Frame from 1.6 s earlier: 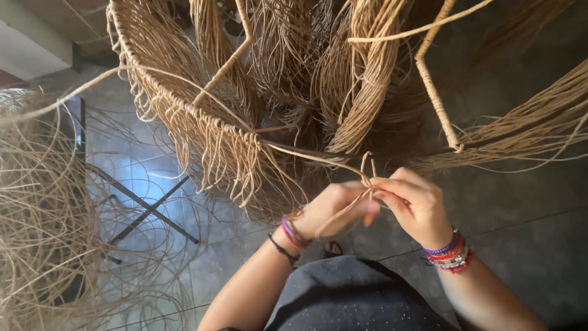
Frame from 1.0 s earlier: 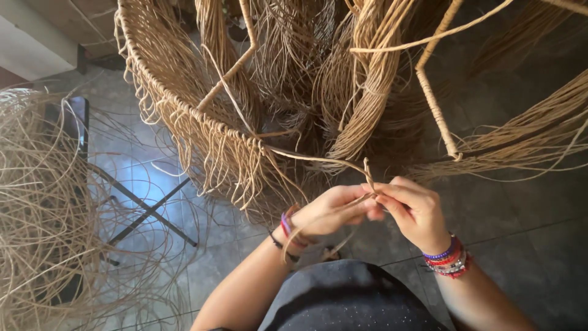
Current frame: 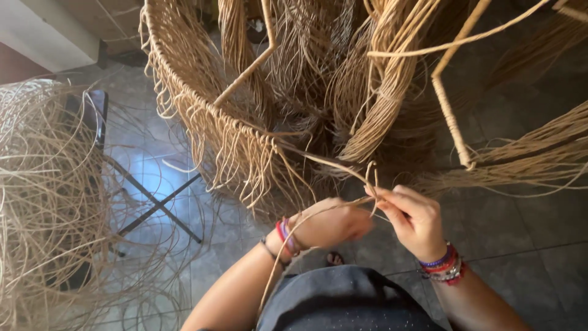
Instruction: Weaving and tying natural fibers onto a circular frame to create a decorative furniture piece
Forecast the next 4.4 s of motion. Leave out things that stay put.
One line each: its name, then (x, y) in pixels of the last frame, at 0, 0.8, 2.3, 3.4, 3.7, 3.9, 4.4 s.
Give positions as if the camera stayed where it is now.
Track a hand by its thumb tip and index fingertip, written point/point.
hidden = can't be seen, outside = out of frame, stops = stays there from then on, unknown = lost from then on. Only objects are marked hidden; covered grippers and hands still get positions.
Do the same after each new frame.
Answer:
long tan fiber strand: (373, 191) (368, 195) (362, 185) (274, 161) (274, 161) hidden hidden
left hand: (359, 224)/(354, 233) (346, 222)/(347, 181) (347, 218)/(349, 240) (286, 209)/(275, 216) (221, 231)/(227, 226) (141, 247)/(150, 242) outside/(5, 286)
right hand: (375, 201)/(372, 189) (365, 206)/(362, 199) (351, 231)/(346, 217) (364, 187)/(359, 168) (262, 251)/(239, 243) (190, 274)/(170, 266) (46, 289)/(21, 275)

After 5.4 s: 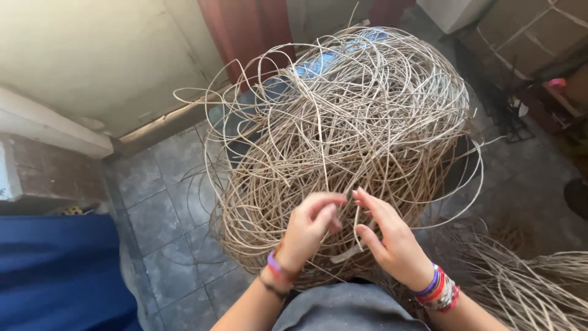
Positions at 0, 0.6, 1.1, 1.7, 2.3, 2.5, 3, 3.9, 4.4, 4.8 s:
long tan fiber strand: (356, 230) (308, 260) outside outside (388, 288) (394, 318) (372, 273) outside outside outside
left hand: (333, 207)/(344, 198) (299, 238)/(322, 234) (312, 303)/(307, 318) (390, 319)/(391, 322) outside (392, 327)/(421, 310) outside (352, 293)/(371, 296) outside outside
right hand: (357, 227)/(357, 192) (315, 269)/(306, 276) outside outside (399, 309)/(393, 288) (398, 328)/outside (377, 289)/(362, 282) outside outside outside

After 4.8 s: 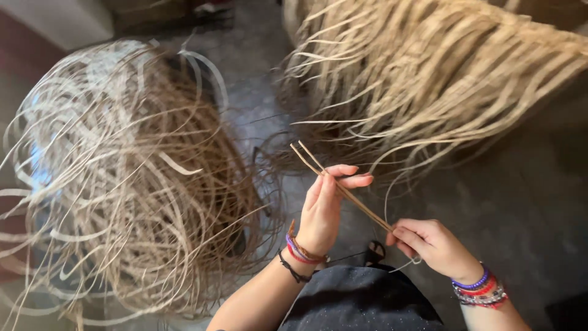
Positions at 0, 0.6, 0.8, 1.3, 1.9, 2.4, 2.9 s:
long tan fiber strand: (377, 219) (535, 258) (584, 232) outside (580, 160) (587, 130) outside
left hand: (330, 177)/(355, 170) (505, 252)/(513, 253) (476, 203)/(477, 205) (521, 220)/(506, 226) (525, 165)/(509, 162) (559, 145)/(544, 142) (579, 133)/(571, 133)
right hand: (395, 228)/(391, 247) (547, 268)/(543, 273) outside outside outside outside outside

